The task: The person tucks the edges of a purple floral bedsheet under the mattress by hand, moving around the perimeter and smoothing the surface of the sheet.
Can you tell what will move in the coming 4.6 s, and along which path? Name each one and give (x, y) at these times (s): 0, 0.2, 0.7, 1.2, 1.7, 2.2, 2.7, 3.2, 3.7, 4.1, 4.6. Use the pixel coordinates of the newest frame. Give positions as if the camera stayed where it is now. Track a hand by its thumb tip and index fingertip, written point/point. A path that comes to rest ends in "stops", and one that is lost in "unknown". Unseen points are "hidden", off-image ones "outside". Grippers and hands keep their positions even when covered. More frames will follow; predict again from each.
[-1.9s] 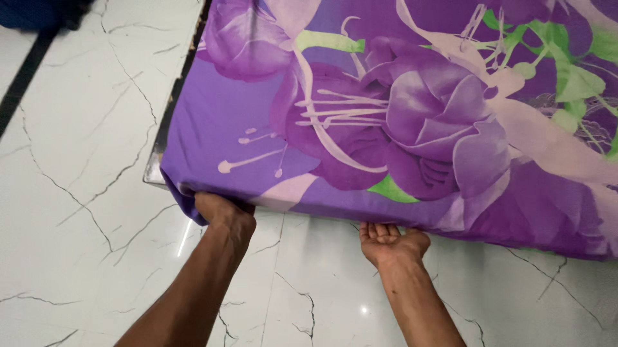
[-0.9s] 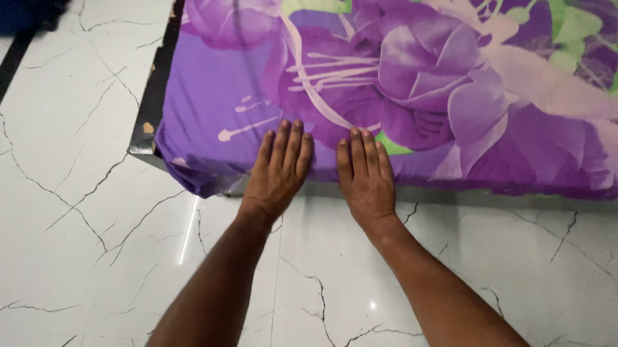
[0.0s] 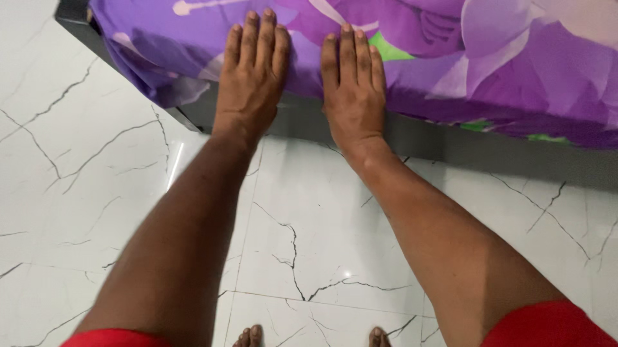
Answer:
purple floral bedsheet: (362, 56) (361, 61) (409, 54) (463, 58) (454, 72) (460, 87) (463, 70) (473, 48) (470, 38) (478, 30) (470, 25)
left hand: (258, 72)/(277, 23) (256, 74)/(280, 24) (378, 113)/(396, 58) (414, 108)/(434, 65) (419, 134)/(437, 117) (426, 119)/(438, 105) (412, 139)/(426, 126) (418, 139)/(429, 127) (437, 129)/(439, 116) (468, 135)/(466, 107) (432, 125)/(422, 129)
right hand: (335, 87)/(333, 40) (340, 75)/(333, 38) (390, 122)/(409, 73) (495, 129)/(502, 95) (480, 126)/(481, 117) (478, 139)/(477, 145) (486, 147)/(489, 143) (488, 154)/(483, 150) (490, 139)/(488, 130) (489, 138)/(517, 115) (514, 133)/(520, 132)

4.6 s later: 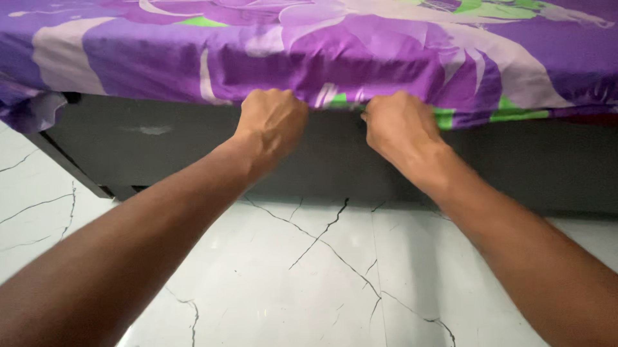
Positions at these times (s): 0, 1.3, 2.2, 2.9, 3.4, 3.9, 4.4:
purple floral bedsheet: (314, 53) (333, 28) outside outside (501, 30) (501, 55) (495, 25)
left hand: (284, 122)/(278, 130) (310, 96)/(346, 35) (352, 50)/outside (436, 31)/(425, 15) (507, 104)/(503, 98) (514, 139)/(507, 129) (486, 120)/(480, 127)
right hand: (366, 117)/(379, 122) (406, 75)/(398, 41) (466, 38)/outside (497, 63)/(472, 60) (556, 97)/(552, 86) (554, 122)/(542, 113) (573, 89)/(551, 99)

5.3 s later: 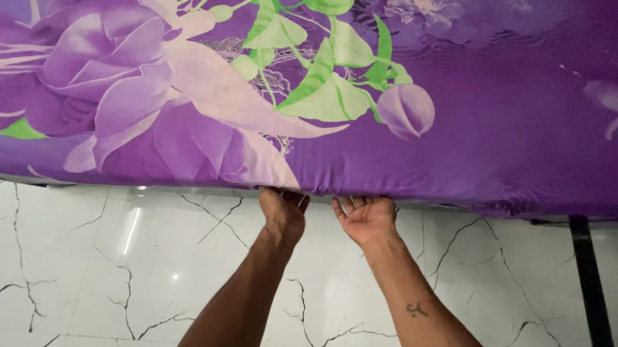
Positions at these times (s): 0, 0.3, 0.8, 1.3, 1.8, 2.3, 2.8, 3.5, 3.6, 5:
purple floral bedsheet: (319, 98) (323, 97) (363, 91) (375, 80) (382, 61) (398, 60) (413, 64) (500, 101) (502, 113) (492, 120)
left hand: (265, 178)/(283, 169) (270, 195)/(279, 203) (360, 207)/(377, 138) (355, 202)/(383, 132) (363, 192)/(387, 125) (366, 184)/(388, 123) (371, 196)/(389, 131) (492, 243)/(478, 230) (504, 229)/(479, 223) (475, 212)/(477, 211)
right hand: (378, 192)/(358, 182) (380, 199)/(368, 213) (408, 213)/(413, 145) (417, 222)/(421, 144) (417, 218)/(421, 139) (421, 217)/(424, 138) (434, 213)/(431, 141) (563, 233)/(553, 213) (566, 231)/(561, 216) (558, 200)/(552, 205)

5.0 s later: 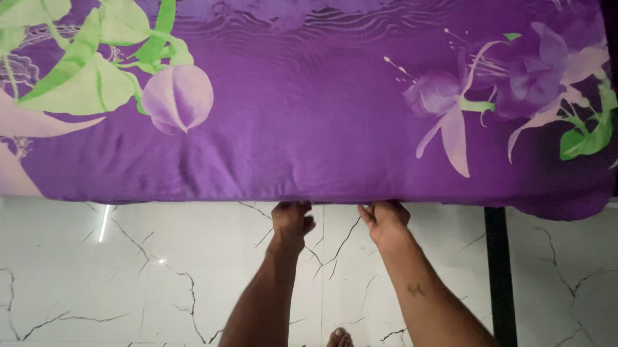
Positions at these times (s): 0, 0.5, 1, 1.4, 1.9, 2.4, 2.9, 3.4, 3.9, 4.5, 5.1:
purple floral bedsheet: (309, 101) (291, 65) (268, 38) (266, 42) (267, 8) outside outside outside (348, 10) (369, 41) (416, 81)
left hand: (301, 206)/(303, 205) (263, 207)/(277, 198) (258, 182)/(282, 168) (259, 176)/(284, 177) (343, 171)/(345, 147) (412, 116)/(385, 65) (418, 106)/(392, 56) (417, 110)/(391, 60) (433, 123)/(406, 73) (442, 192)/(427, 155) (539, 256)/(519, 234)
right hand: (375, 195)/(373, 200) (409, 223)/(384, 209) (430, 195)/(384, 186) (391, 189)/(372, 183) (434, 185)/(479, 146) (424, 128)/(464, 83) (427, 118)/(466, 75) (427, 122)/(465, 78) (440, 138)/(476, 93) (501, 226)/(511, 156) outside/(596, 212)

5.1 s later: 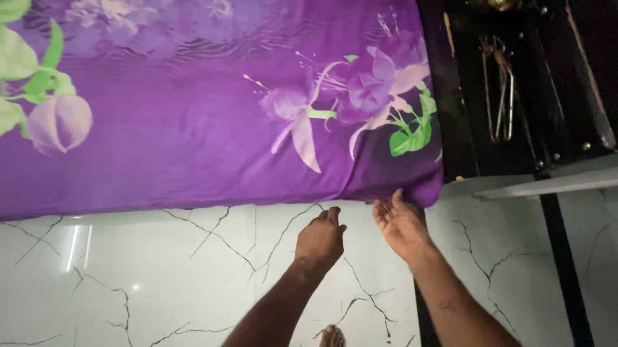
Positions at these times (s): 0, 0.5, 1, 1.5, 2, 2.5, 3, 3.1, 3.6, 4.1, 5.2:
purple floral bedsheet: (220, 106) (232, 112) (219, 110) (213, 101) (186, 93) (150, 67) (135, 43) (142, 45) (147, 45) (151, 36) (127, 20)
left hand: (342, 231)/(333, 216) (347, 229)/(343, 210) (269, 203)/(285, 193) (271, 197)/(287, 191) (260, 217)/(258, 222) (249, 153)/(231, 118) (246, 149)/(230, 117) (249, 150)/(233, 116) (252, 152)/(235, 119) (253, 149)/(236, 117) (252, 143)/(234, 110)
right hand: (397, 192)/(389, 195) (407, 196)/(402, 203) (399, 193)/(374, 191) (393, 188)/(379, 179) (382, 201)/(385, 207) (268, 152)/(295, 115) (268, 150)/(295, 114) (272, 154)/(299, 114) (382, 140)/(420, 133) (395, 140)/(428, 150) (415, 139)/(413, 155)

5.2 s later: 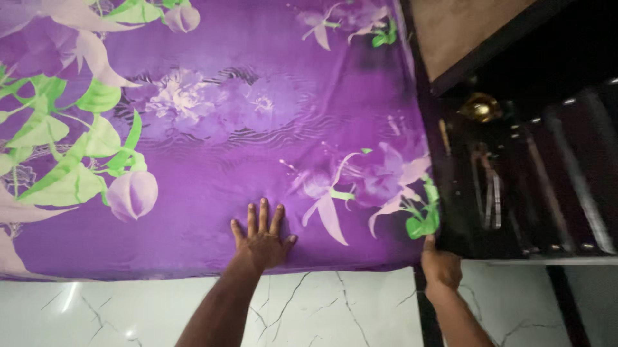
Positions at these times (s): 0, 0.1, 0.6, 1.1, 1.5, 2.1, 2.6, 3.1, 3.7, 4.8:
purple floral bedsheet: (212, 140) (204, 132) (101, 61) stops
left hand: (296, 231)/(281, 202) (294, 238)/(278, 202) (309, 101)/outside unknown
right hand: (428, 230)/(428, 239) (425, 231)/(439, 243) (371, 69)/outside unknown

